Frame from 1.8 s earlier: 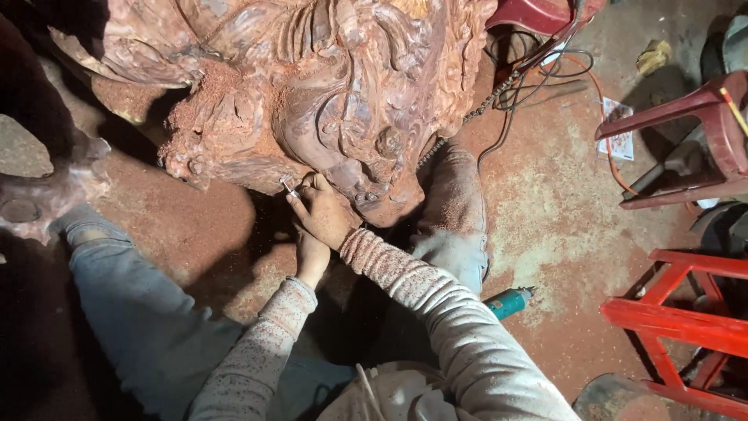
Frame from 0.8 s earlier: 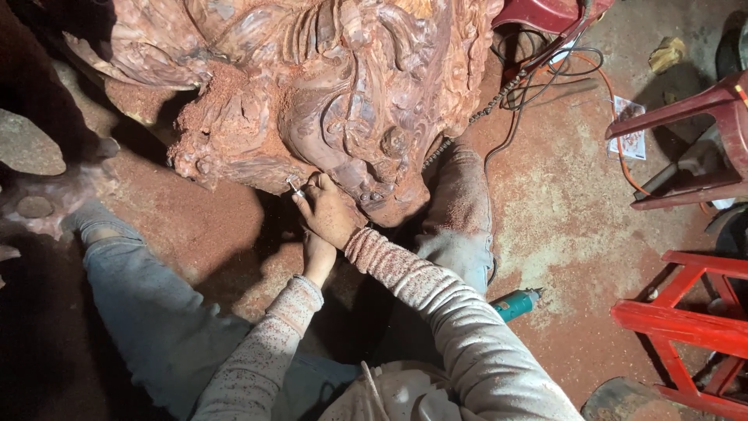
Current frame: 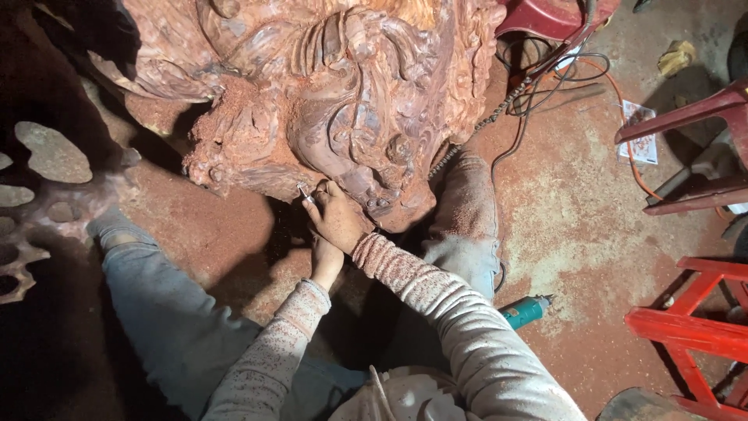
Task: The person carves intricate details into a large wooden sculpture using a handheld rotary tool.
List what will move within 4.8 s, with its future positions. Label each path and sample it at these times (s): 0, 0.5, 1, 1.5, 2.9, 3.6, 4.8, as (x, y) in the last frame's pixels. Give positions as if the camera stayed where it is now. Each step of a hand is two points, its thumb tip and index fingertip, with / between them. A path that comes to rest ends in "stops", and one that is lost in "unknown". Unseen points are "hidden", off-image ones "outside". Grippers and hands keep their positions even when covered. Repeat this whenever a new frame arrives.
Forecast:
handheld rotary carving tool: (310, 201) (308, 199) (302, 198) (290, 212) (303, 190) (294, 198) (303, 190)
right hand: (305, 204)/(318, 207) (304, 202)/(316, 205) (296, 202)/(308, 198) (282, 215)/(297, 214) (290, 199)/(309, 207) (283, 206)/(302, 212) (287, 200)/(302, 207)

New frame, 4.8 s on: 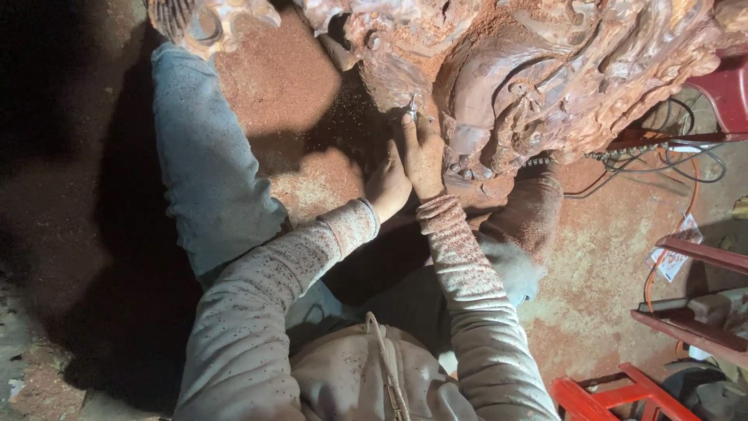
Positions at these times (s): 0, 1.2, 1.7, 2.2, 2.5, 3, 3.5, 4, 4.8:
left hand: (403, 175)/(390, 141) (404, 171)/(390, 143) (406, 166)/(395, 144) (405, 173)/(399, 149) (406, 168)/(401, 147) (403, 168)/(400, 152) (407, 170)/(401, 145) (411, 176)/(407, 160) (410, 176)/(405, 161)

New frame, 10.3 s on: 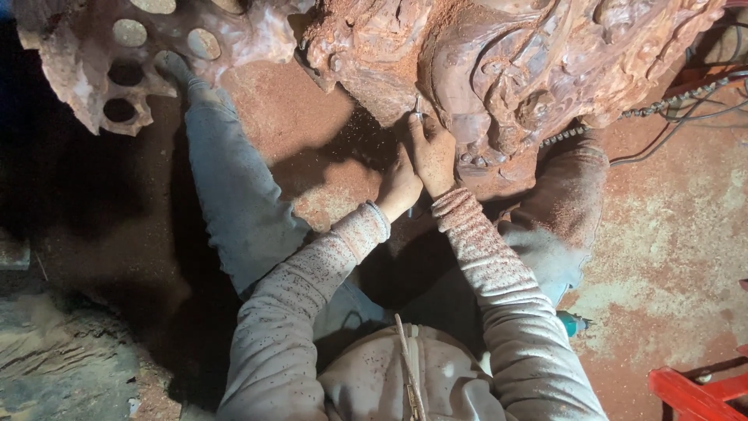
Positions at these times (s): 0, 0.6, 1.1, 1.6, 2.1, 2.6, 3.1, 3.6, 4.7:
handheld rotary carving tool: (417, 116) (421, 117) (419, 116) (417, 119) (411, 116) (404, 123) (395, 129) (404, 120) (390, 124)
left hand: (417, 175)/(403, 144) (415, 176)/(402, 146) (416, 177)/(403, 147) (414, 177)/(403, 149) (415, 176)/(406, 151) (413, 173)/(401, 154) (412, 182)/(404, 167) (413, 175)/(399, 152) (408, 177)/(400, 159)
right hand: (412, 114)/(413, 133) (416, 117)/(415, 136) (415, 118)/(416, 137) (412, 119)/(413, 136) (406, 118)/(409, 138) (396, 123)/(404, 139) (387, 132)/(396, 145) (397, 126)/(400, 141) (381, 131)/(393, 146)

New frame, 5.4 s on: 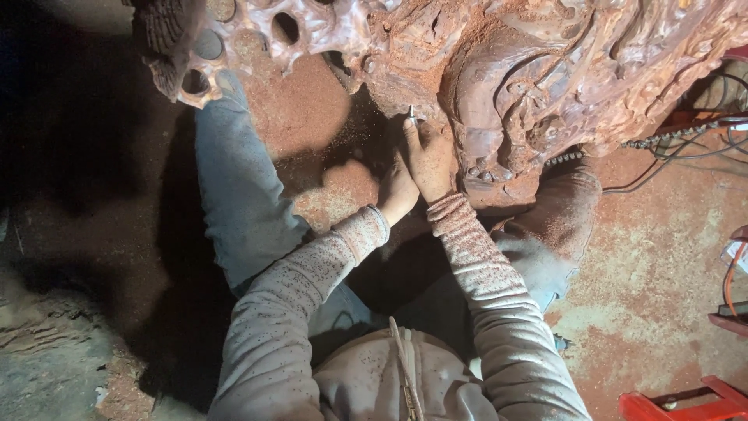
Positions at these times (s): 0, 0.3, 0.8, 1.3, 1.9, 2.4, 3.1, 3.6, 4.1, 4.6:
handheld rotary carving tool: (411, 119) (413, 119) (401, 130) (433, 147) (428, 137) (421, 137) (410, 140) (415, 138) (425, 135) (430, 187)
left hand: (418, 181)/(409, 161) (412, 178)/(406, 154) (414, 186)/(406, 165) (435, 201)/(430, 183) (436, 186)/(437, 176) (428, 195)/(429, 186) (429, 196)/(431, 185) (429, 194)/(429, 189) (431, 193)/(429, 185) (440, 225)/(429, 214)
right hand: (408, 122)/(410, 140) (409, 121)/(410, 139) (398, 133)/(405, 151) (430, 149)/(436, 167) (424, 140)/(433, 152) (417, 141)/(425, 153) (405, 145)/(418, 153) (411, 142)/(419, 149) (423, 137)/(428, 150) (426, 188)/(431, 203)

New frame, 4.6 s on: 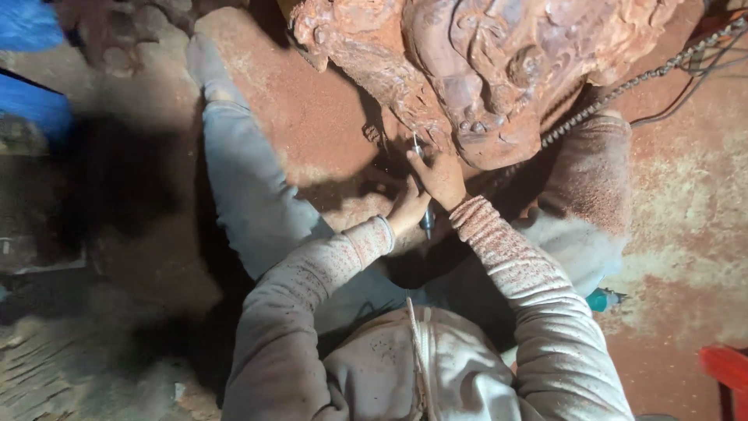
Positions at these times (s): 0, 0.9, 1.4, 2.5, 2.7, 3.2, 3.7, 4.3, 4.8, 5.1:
handheld rotary carving tool: (417, 151) (429, 164) (410, 145) (399, 132) (397, 133) (396, 130) (396, 131) (398, 133) (401, 134) (396, 130)
left hand: (434, 188)/(425, 180) (431, 180)/(424, 182) (412, 172)/(406, 165) (408, 169)/(398, 154) (411, 168)/(400, 155) (407, 166)/(399, 156) (410, 163)/(402, 150) (412, 166)/(405, 153) (416, 172)/(408, 160) (411, 166)/(401, 154)
right hand: (410, 152)/(421, 168) (425, 154)/(427, 171) (406, 140)/(412, 160) (386, 133)/(398, 144) (385, 135)/(396, 143) stops

